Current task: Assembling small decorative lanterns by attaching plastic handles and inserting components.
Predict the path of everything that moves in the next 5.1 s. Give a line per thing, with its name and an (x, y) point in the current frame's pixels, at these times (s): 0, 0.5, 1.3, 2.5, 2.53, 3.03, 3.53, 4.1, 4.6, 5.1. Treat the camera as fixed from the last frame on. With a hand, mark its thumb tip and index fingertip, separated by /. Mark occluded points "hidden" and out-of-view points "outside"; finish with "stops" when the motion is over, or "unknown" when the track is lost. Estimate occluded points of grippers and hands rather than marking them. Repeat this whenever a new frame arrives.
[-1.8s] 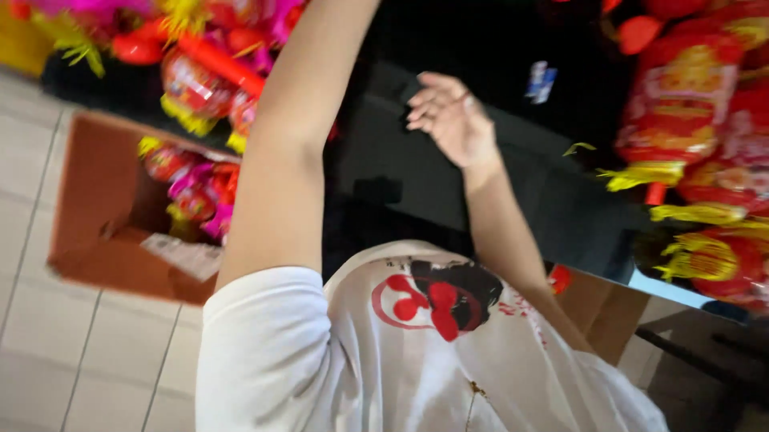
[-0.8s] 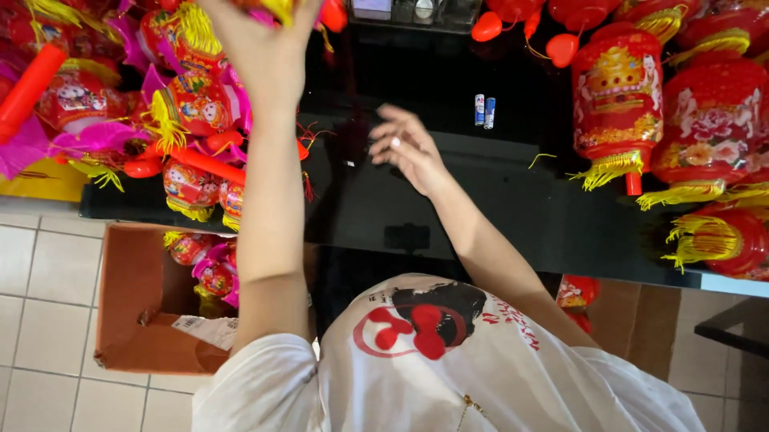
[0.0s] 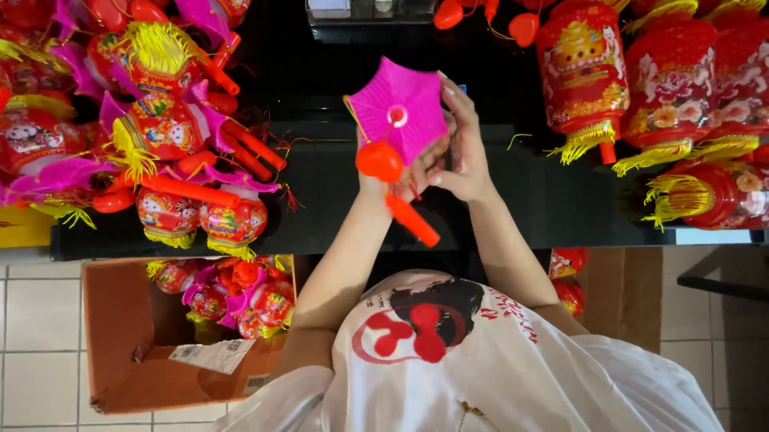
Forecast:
small red lantern with pink roof and handle: (400, 126) (435, 130) (423, 143) (434, 136) (433, 136) (434, 135) (428, 135) (432, 110) (425, 103) (406, 94)
left hand: (376, 102)/(428, 116) (393, 116)/(394, 154) (407, 130)/(401, 128) (414, 114)/(423, 101) (412, 113)/(419, 102) (400, 107)/(414, 91) (413, 89)/(419, 94) (444, 160)/(410, 87) (433, 145)/(407, 87) (418, 137)/(387, 88)
right hand: (430, 181)/(442, 93) (441, 158)/(444, 106) (444, 168)/(434, 114) (466, 150)/(437, 104) (467, 149)/(438, 101) (462, 148)/(433, 109) (456, 159)/(426, 103) (454, 113)/(440, 92) (475, 105)/(450, 82) (452, 106)/(458, 89)

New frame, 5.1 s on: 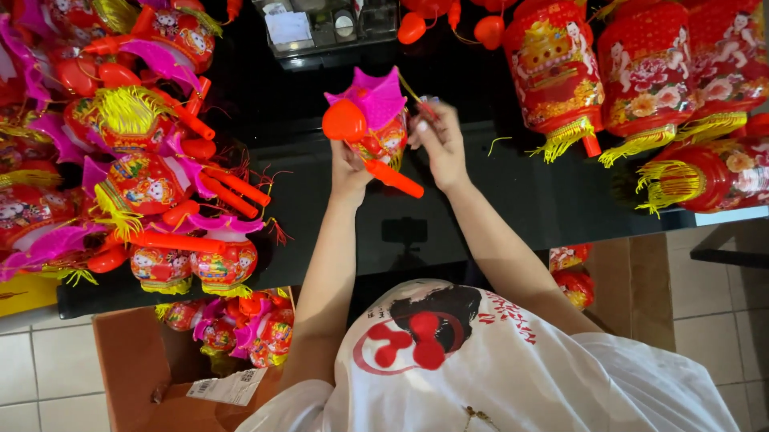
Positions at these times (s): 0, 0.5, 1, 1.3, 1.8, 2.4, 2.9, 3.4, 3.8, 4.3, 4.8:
small red lantern with pink roof and handle: (374, 120) (375, 121) (379, 120) (400, 115) (403, 132) (400, 130) (412, 125) (436, 114) (392, 145) (361, 125) (371, 126)
left hand: (391, 161)/(353, 117) (405, 151)/(349, 115) (400, 149)/(350, 114) (387, 141)/(376, 134) (401, 163)/(381, 118) (407, 176)/(385, 120) (416, 168)/(406, 144) (386, 179)/(388, 152) (399, 187)/(383, 128) (371, 154)/(351, 119) (389, 172)/(352, 116)
right hand: (422, 124)/(425, 106) (417, 134)/(407, 132) (386, 170)/(413, 107) (414, 131)/(421, 109) (424, 133)/(431, 113) (403, 163)/(413, 125) (420, 155)/(424, 141) (453, 133)/(446, 112) (408, 156)/(404, 140) (428, 130)/(416, 113) (421, 145)/(417, 111)

